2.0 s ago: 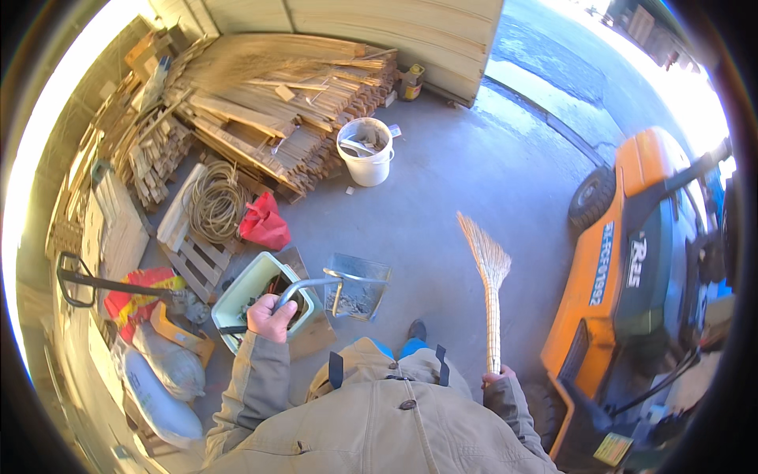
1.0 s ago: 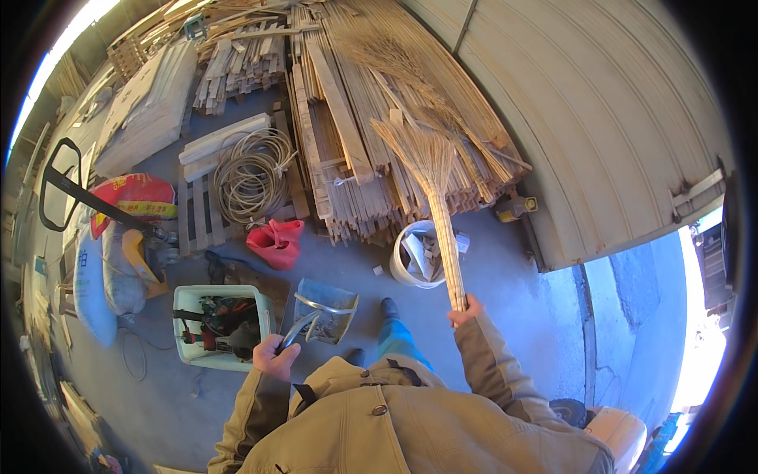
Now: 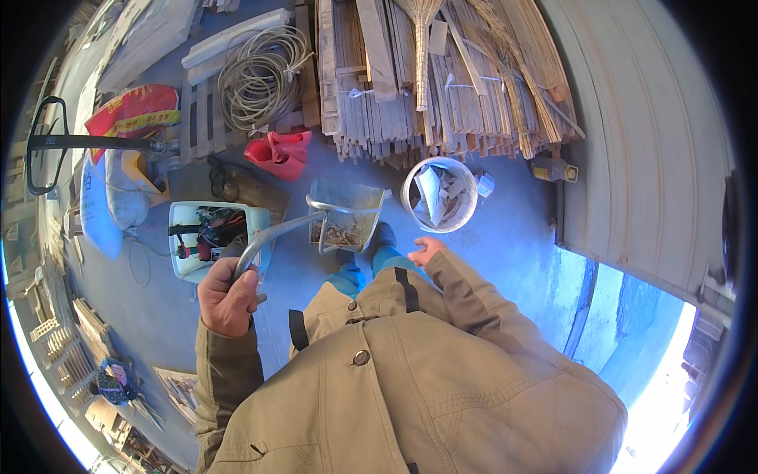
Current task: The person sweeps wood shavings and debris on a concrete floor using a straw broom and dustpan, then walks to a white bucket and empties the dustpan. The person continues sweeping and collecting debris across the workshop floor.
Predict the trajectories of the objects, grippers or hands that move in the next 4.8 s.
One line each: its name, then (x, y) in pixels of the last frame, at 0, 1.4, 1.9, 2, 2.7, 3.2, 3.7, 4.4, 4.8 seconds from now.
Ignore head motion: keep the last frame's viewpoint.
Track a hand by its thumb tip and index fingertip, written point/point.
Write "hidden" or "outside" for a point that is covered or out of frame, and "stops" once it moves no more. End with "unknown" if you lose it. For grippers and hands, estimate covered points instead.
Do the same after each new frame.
long-handled metal dustpan: (342, 216) (468, 220) (466, 212) (465, 208) (465, 210) (470, 213) (464, 216) (359, 206) (314, 223)
left hand: (249, 273)/(254, 272) (274, 193)/(296, 185) (270, 223)/(283, 221) (269, 228)/(281, 226) (261, 258)/(273, 262) (266, 260)/(276, 267) (253, 257)/(262, 266) (210, 295)/(214, 298) (301, 252)/(298, 256)
right hand: (408, 256)/(415, 241) (434, 236)/(440, 233) (428, 229)/(433, 225) (427, 229)/(432, 225) (420, 237)/(425, 232) (423, 241)/(430, 238) (418, 249)/(423, 241) (344, 246)/(348, 237) (434, 268)/(441, 265)

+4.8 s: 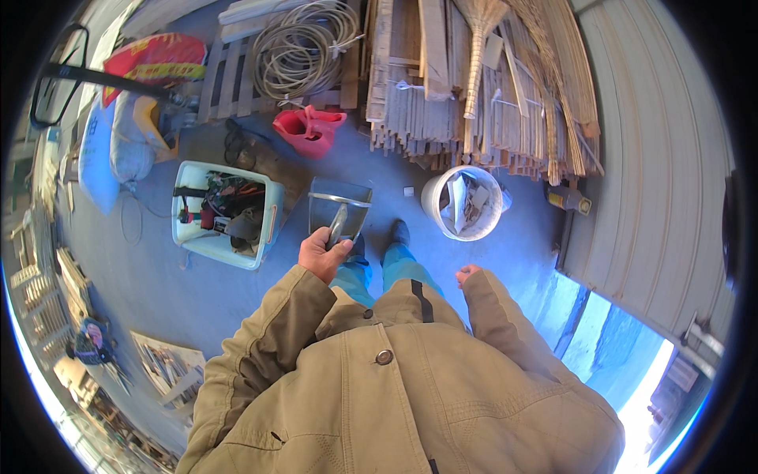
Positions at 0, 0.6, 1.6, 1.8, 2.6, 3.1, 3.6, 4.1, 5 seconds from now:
long-handled metal dustpan: (339, 209) (369, 177) (370, 176) (370, 176) (370, 176) (370, 176) (370, 176) (370, 176) hidden
left hand: (349, 240)/(342, 244) (364, 181)/(364, 188) (362, 203)/(350, 188) (349, 248)/(334, 239) (294, 335)/(292, 332) (314, 363)/(310, 361) (315, 375)/(313, 374) (271, 356)/(273, 355) (249, 379)/(255, 380)
right hand: (455, 275)/(460, 272) (460, 284)/(462, 282) (476, 264)/(477, 263) (477, 254)/(479, 252) (455, 271)/(457, 271) (412, 242)/(413, 239) (371, 208)/(373, 208) (299, 232)/(303, 231) (184, 237)/(186, 236)

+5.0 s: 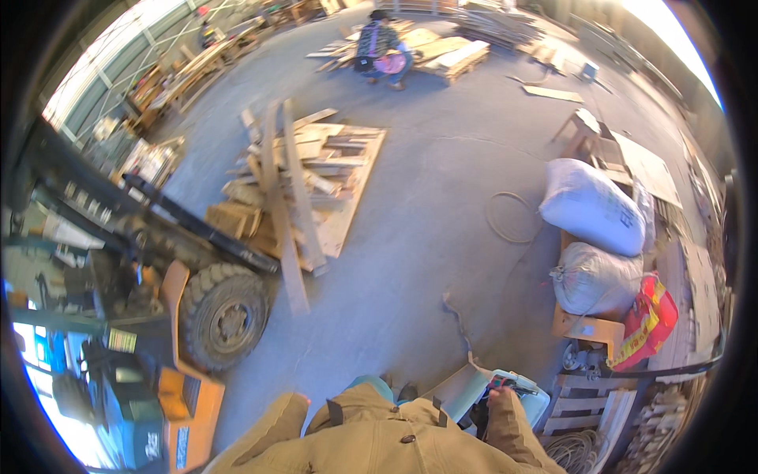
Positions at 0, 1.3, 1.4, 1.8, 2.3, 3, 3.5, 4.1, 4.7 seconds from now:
left hand: (314, 403)/(309, 401) (377, 243)/(373, 241) (393, 223)/(389, 221) (436, 163)/(430, 167) (461, 120)/(456, 122) (472, 107)/(468, 109) (506, 89)/(502, 91) unknown
right hand: (491, 391)/(490, 391) (528, 246)/(530, 251) (535, 219)/(538, 223) (550, 179)/(552, 184) (564, 176)/(564, 183) (571, 141)/(572, 145) (579, 135)/(580, 140) (580, 118)/(581, 122) (593, 116)/(594, 121)

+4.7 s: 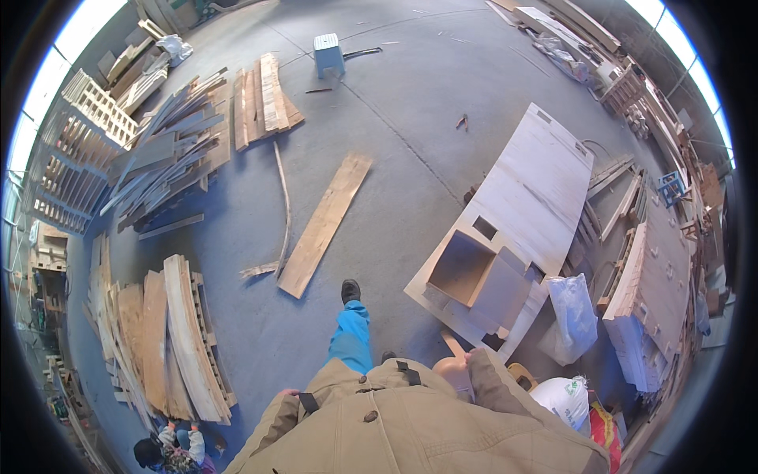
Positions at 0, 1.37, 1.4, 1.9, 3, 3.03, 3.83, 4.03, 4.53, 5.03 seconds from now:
orange-handled pliers: (463, 122) (463, 122) (463, 122) (463, 122) (463, 122) (463, 122) (461, 126) (458, 126) (448, 116) (458, 91)
right hand: (464, 354)/(467, 353) (461, 140)/(465, 145) (464, 136)/(467, 141) (465, 131)/(470, 139) (486, 105)/(497, 112) (483, 108)/(495, 115) (460, 129)/(466, 131) (458, 129)/(464, 130) (447, 119)/(452, 121) (458, 96)/(462, 99)

